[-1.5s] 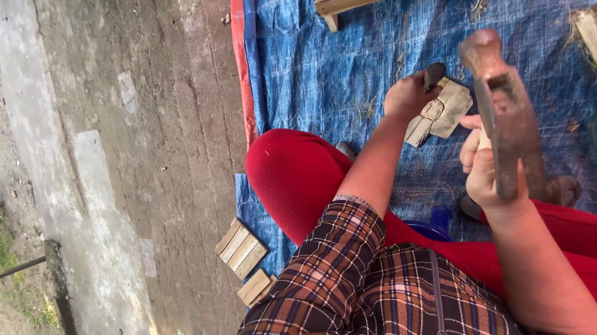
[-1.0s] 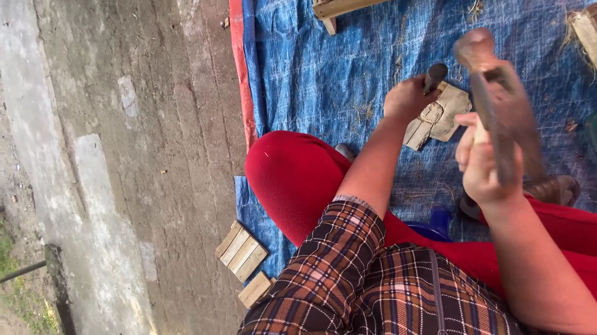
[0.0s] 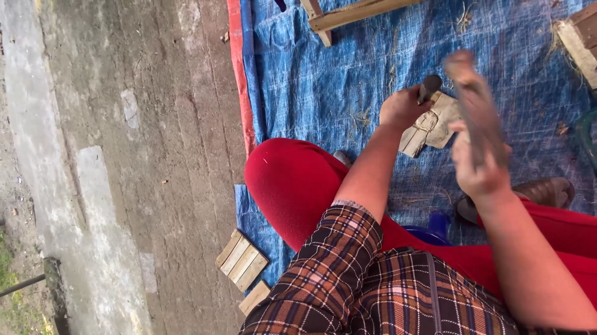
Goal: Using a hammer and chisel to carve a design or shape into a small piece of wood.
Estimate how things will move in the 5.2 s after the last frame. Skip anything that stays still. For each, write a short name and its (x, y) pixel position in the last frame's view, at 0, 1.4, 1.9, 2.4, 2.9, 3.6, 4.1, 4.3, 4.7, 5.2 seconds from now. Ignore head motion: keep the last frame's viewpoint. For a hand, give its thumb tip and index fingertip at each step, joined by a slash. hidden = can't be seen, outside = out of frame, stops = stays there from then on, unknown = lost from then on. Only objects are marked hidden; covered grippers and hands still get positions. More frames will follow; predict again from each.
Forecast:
claw hammer: (476, 140) (493, 181) (500, 179) (500, 177) (536, 129) (525, 138) (532, 136) (478, 133) (482, 134) (477, 136)
dark-handled chisel: (425, 93) (427, 83) (437, 82) (440, 85) (440, 81) (442, 89) (446, 91) (446, 86) stops
left hand: (430, 104)/(421, 99) (437, 91)/(425, 77) (442, 90)/(441, 74) (444, 93)/(443, 77) (448, 90)/(442, 74) (450, 95)/(445, 75) (454, 98)/(449, 77) stops
right hand: (465, 135)/(462, 107) (485, 157)/(482, 171) (492, 157)/(488, 168) (492, 155)/(489, 167) (543, 113)/(528, 102) (518, 132)/(501, 122) (522, 132)/(505, 128) (472, 124)/(464, 132) (486, 123)/(475, 128) (481, 126)/(471, 130)

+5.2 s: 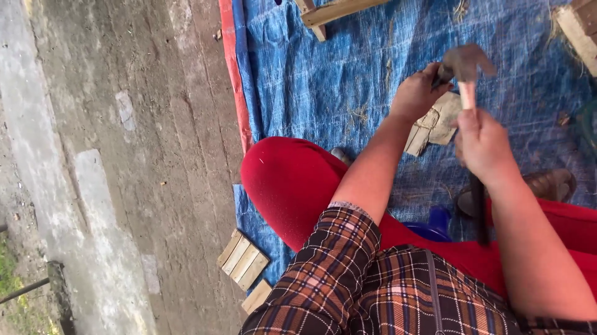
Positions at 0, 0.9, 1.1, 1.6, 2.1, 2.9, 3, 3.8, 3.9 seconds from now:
claw hammer: (471, 126) (514, 141) (483, 123) (524, 120) (553, 123) (526, 124) (527, 124) (515, 125) (518, 125)
dark-handled chisel: (441, 77) (439, 84) (438, 87) (442, 73) (412, 76) (436, 72) stops
left hand: (451, 87)/(440, 67) (448, 94)/(436, 79) (445, 93)/(433, 78) (447, 82)/(442, 60) (394, 51)/(393, 63) (415, 45)/(421, 44) (417, 44)/(421, 44) (418, 42)/(423, 41) (418, 43)/(425, 40)
right hand: (474, 115)/(465, 120) (505, 145)/(485, 127) (482, 115)/(464, 122) (517, 112)/(501, 115) (539, 107)/(534, 109) (504, 120)/(506, 119) (503, 121)/(506, 120) (492, 129)/(494, 122) (491, 129)/(495, 122)

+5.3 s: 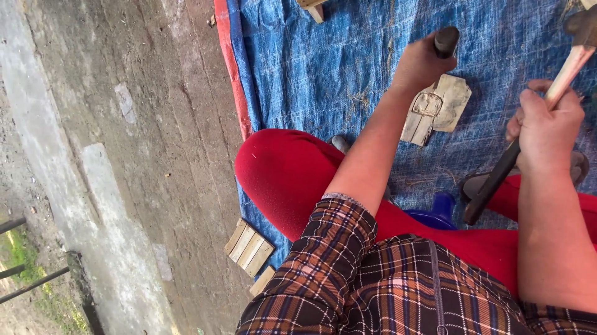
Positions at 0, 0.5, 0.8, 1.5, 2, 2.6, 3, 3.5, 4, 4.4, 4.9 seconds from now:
claw hammer: (546, 107) (543, 105) (533, 108) (516, 122) (446, 166) (449, 158) (450, 157) (526, 113) (515, 104) (501, 97) (490, 98)
left hand: (451, 63)/(449, 43) (449, 72)/(450, 50) (446, 76)/(451, 55) (447, 78)/(451, 54) (448, 75)/(451, 50) (445, 67)/(445, 49) (445, 68)/(445, 56) (439, 75)/(444, 60) (443, 77)/(450, 58) (444, 76)/(448, 54) (441, 78)/(444, 58)
right hand: (530, 93)/(535, 85) (526, 91)/(529, 85) (517, 93)/(519, 86) (507, 108)/(504, 104) (443, 141)/(438, 146) (443, 138)/(438, 140) (443, 139)/(441, 140) (509, 109)/(511, 91) (502, 120)/(491, 106) (493, 106)/(479, 111) (483, 109)/(471, 115)

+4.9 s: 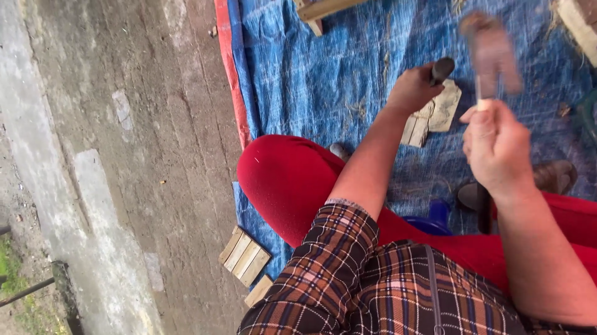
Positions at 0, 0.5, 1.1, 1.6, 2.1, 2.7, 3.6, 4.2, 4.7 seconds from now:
claw hammer: (485, 112) (489, 115) (524, 134) (516, 138) (503, 142) (466, 132) (471, 128) (466, 134) (470, 127)
dark-handled chisel: (437, 76) (438, 81) (438, 83) (438, 86) (435, 87) (434, 84) (436, 84) (432, 88) (435, 81)
right hand: (479, 121)/(467, 127) (485, 122)/(472, 127) (507, 136)/(489, 130) (501, 139)/(482, 135) (483, 150)/(478, 128) (463, 126)/(452, 138) (473, 133)/(455, 137) (464, 127)/(450, 136) (468, 123)/(451, 135)

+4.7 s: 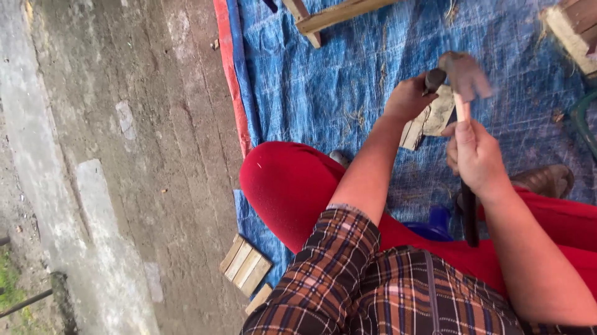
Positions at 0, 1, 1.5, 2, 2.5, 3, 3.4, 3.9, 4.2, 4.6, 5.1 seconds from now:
claw hammer: (465, 128) (472, 146) (479, 145) (504, 123) (528, 127) (501, 123) (508, 129) stops
dark-handled chisel: (431, 86) (387, 87) (426, 80) (440, 83) (438, 83) (420, 75) (405, 82) (415, 77) (419, 77) (430, 78) (432, 79)
left hand: (432, 99)/(433, 81) (385, 81)/(385, 78) (433, 91)/(426, 74) (449, 93)/(440, 73) (447, 92)/(438, 74) (434, 83)/(420, 79) (410, 80)/(404, 80) (426, 82)/(419, 80) (431, 85)/(422, 80) (441, 87)/(429, 78) (441, 85)/(432, 77)
right hand: (463, 124)/(447, 136) (476, 116)/(457, 135) (484, 115)/(465, 132) (503, 120)/(477, 124) (519, 124)/(493, 125) (502, 113)/(476, 128) (511, 111)/(486, 126) (506, 112)/(483, 126) stops

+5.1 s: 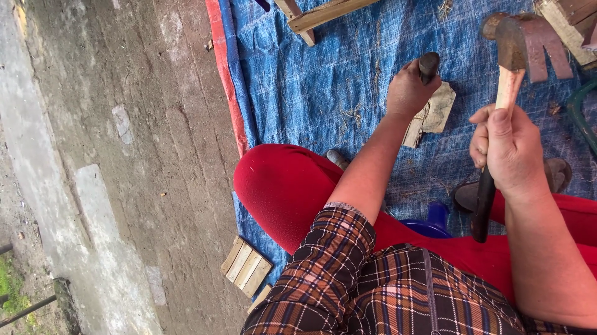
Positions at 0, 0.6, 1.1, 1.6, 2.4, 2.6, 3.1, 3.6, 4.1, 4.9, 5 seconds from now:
claw hammer: (500, 119) (464, 130) (464, 127) (466, 127) (471, 132) (463, 120) (497, 117) (501, 124) (474, 119) (462, 121) (467, 117)
right hand: (500, 108)/(476, 120) (466, 118)/(454, 127) (462, 121)/(452, 129) (463, 118)/(448, 128) (463, 129)/(453, 125) (461, 120)/(446, 129) (498, 111)/(473, 119) (499, 135)/(470, 126) (470, 123)/(449, 126) (458, 115)/(447, 127) (466, 115)/(449, 125)

